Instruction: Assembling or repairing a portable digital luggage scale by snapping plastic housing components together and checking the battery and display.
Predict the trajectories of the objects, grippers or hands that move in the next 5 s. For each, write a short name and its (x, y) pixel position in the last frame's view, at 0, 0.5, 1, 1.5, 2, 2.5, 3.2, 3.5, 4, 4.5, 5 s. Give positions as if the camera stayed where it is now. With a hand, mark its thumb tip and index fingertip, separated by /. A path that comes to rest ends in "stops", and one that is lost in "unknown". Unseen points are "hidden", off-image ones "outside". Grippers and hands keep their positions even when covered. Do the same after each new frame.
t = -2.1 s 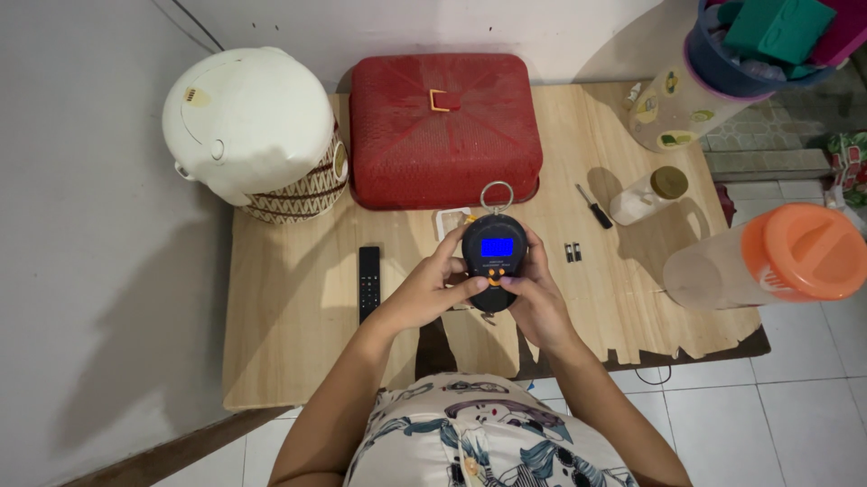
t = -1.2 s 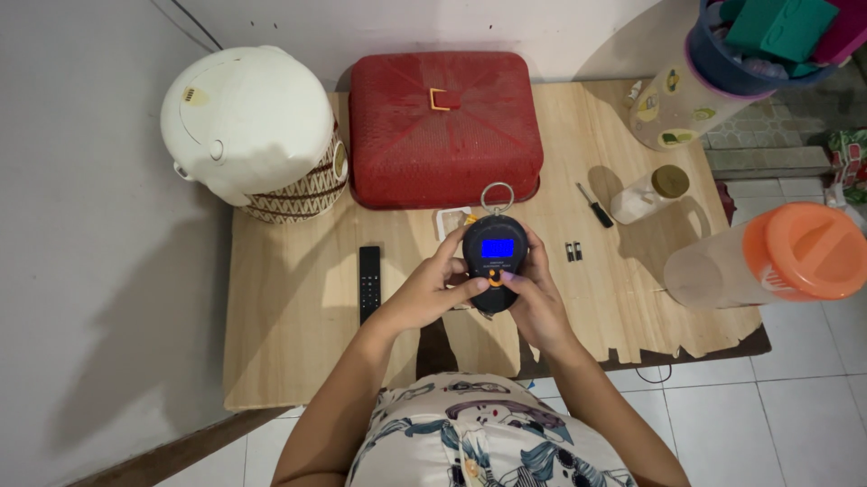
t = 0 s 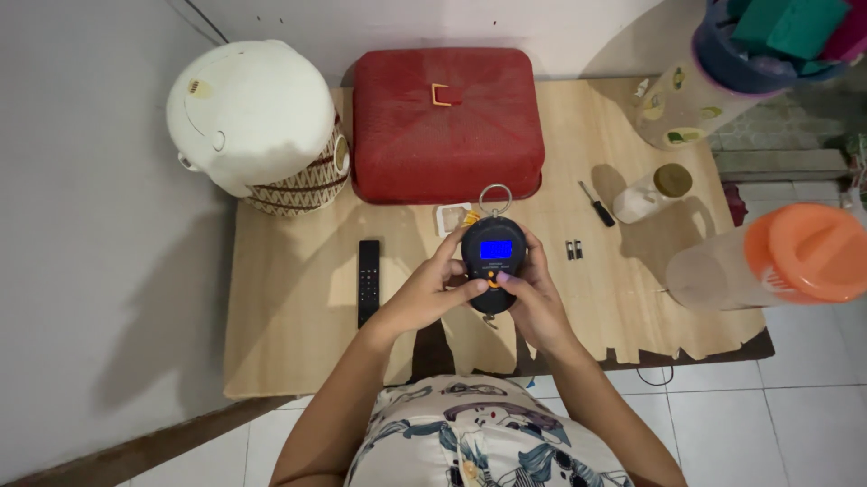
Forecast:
right hand: (502, 278)/(513, 226) (509, 276)/(519, 226) (508, 279)/(521, 226) (506, 285)/(518, 227) (502, 282)/(517, 229) (511, 291)/(523, 232) (496, 289)/(520, 230) stops

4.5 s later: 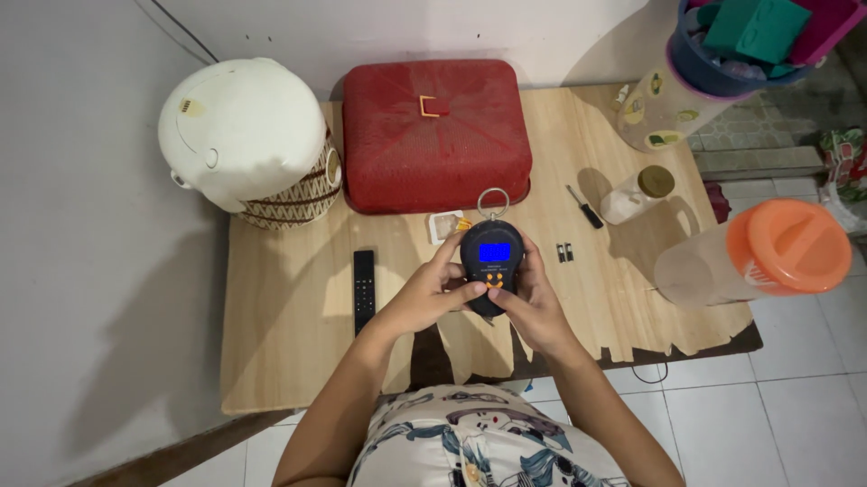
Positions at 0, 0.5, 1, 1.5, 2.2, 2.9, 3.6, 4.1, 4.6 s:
black digital luggage scale: (492, 266) (492, 267) (499, 267) (501, 266) (497, 265) (492, 264) (487, 258) (476, 268) (465, 287)
left hand: (479, 286)/(467, 229) (480, 287)/(468, 232) (485, 285)/(476, 230) (487, 284)/(478, 229) (484, 281)/(474, 227) (482, 283)/(469, 229) (491, 280)/(469, 224) (471, 279)/(477, 250) (456, 292)/(463, 279)
right hand: (492, 290)/(511, 231) (492, 293)/(510, 231) (497, 292)/(516, 231) (500, 287)/(519, 230) (495, 286)/(515, 229) (494, 292)/(514, 225) (479, 285)/(513, 229) (466, 300)/(503, 233) (452, 318)/(478, 260)

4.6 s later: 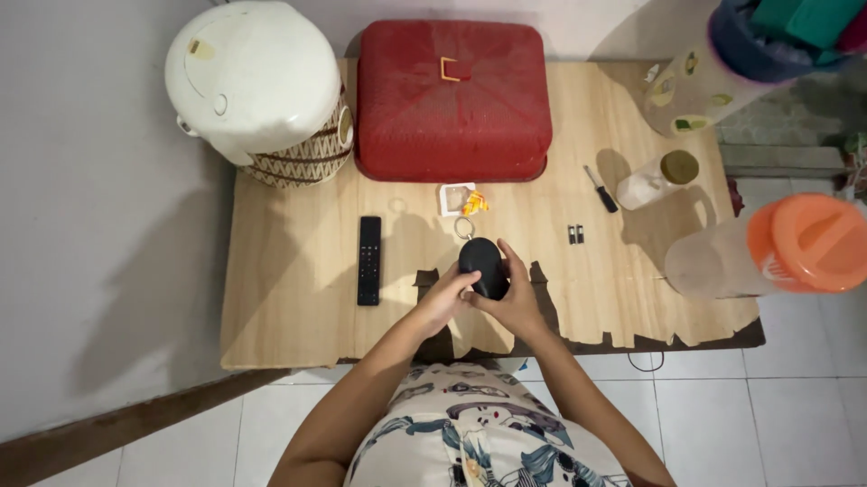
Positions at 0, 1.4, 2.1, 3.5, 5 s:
black digital luggage scale: (484, 268) (455, 291) (459, 283) (451, 275) (460, 274)
black battery cover: (488, 273) (456, 291) (465, 284) (498, 286) hidden
left hand: (474, 273)/(481, 259) (449, 296)/(438, 276) (461, 299)/(458, 269) (444, 281)/(442, 258) (459, 283)/(453, 249)
right hand: (468, 299)/(501, 241) (466, 298)/(474, 272) (474, 284)/(479, 280) (495, 294)/(496, 282) (480, 270)/(474, 261)

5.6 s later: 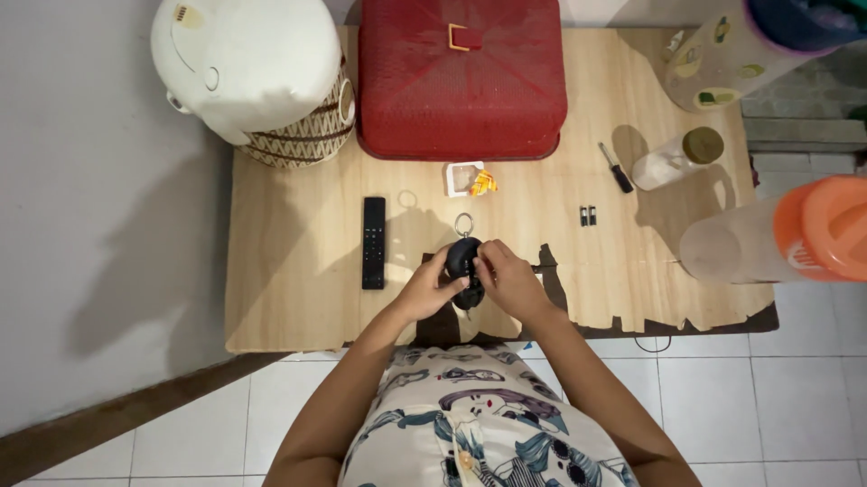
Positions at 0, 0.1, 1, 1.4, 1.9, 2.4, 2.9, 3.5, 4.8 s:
black digital luggage scale: (465, 272) (464, 271) (406, 265) (403, 264) (405, 247) (426, 245) (435, 258) (434, 260) (395, 260)
small black battery: (475, 268) (474, 267) (437, 186) (439, 175) (437, 169) (430, 180) stops
small black battery: hidden hidden (406, 266) (406, 258) (406, 249) (425, 243) (436, 258) (434, 258) (425, 177)
left hand: (466, 281)/(462, 244) (464, 278)/(458, 242) (406, 270)/(397, 248) (403, 267)/(394, 246) (403, 254)/(392, 231) (421, 254)/(418, 224) (433, 269)/(431, 237) (430, 266)/(429, 236) (390, 265)/(385, 244)
right hand: (475, 262)/(481, 257) (476, 262)/(482, 257) (441, 196)/(440, 193) (443, 189)/(445, 192) (436, 191)/(437, 181) (433, 245)/(432, 237) (444, 277)/(444, 273) (450, 288)/(441, 277) (433, 196)/(426, 193)

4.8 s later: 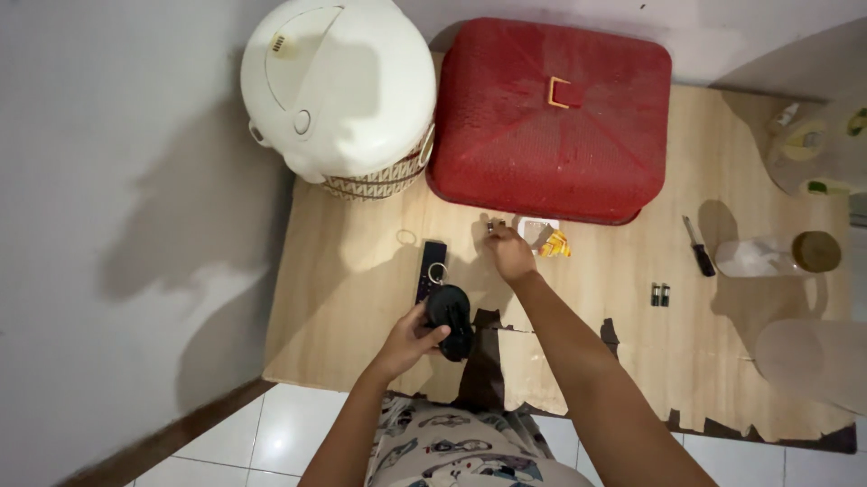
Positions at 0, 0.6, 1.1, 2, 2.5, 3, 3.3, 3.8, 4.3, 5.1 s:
black digital luggage scale: (450, 321) (465, 319) (480, 324) (510, 331) (520, 339) (520, 344) (515, 345) (517, 350) (525, 341) (568, 341)
black battery cover: (559, 339) (559, 339) (559, 335) (531, 345) (530, 352) (532, 364) (527, 362) (523, 357) (529, 349) hidden
small black battery: (490, 227) (474, 243) stops
left hand: (445, 328)/(441, 298) (462, 325)/(460, 299) (476, 330)/(476, 307) (506, 345)/(503, 308) (517, 362)/(513, 318) (517, 361)/(514, 320) (515, 353)/(511, 323) (516, 357)/(513, 326) (519, 344)/(511, 323) (533, 351)/(532, 331)
right hand: (494, 246)/(487, 241) (561, 317)/(561, 310) (546, 338)/(560, 320) (544, 341)/(542, 330) (542, 346)/(544, 335) (542, 357)/(545, 345) (534, 360)/(537, 347) (529, 355)/(534, 326) (540, 363)/(531, 348) (563, 360)/(580, 346)

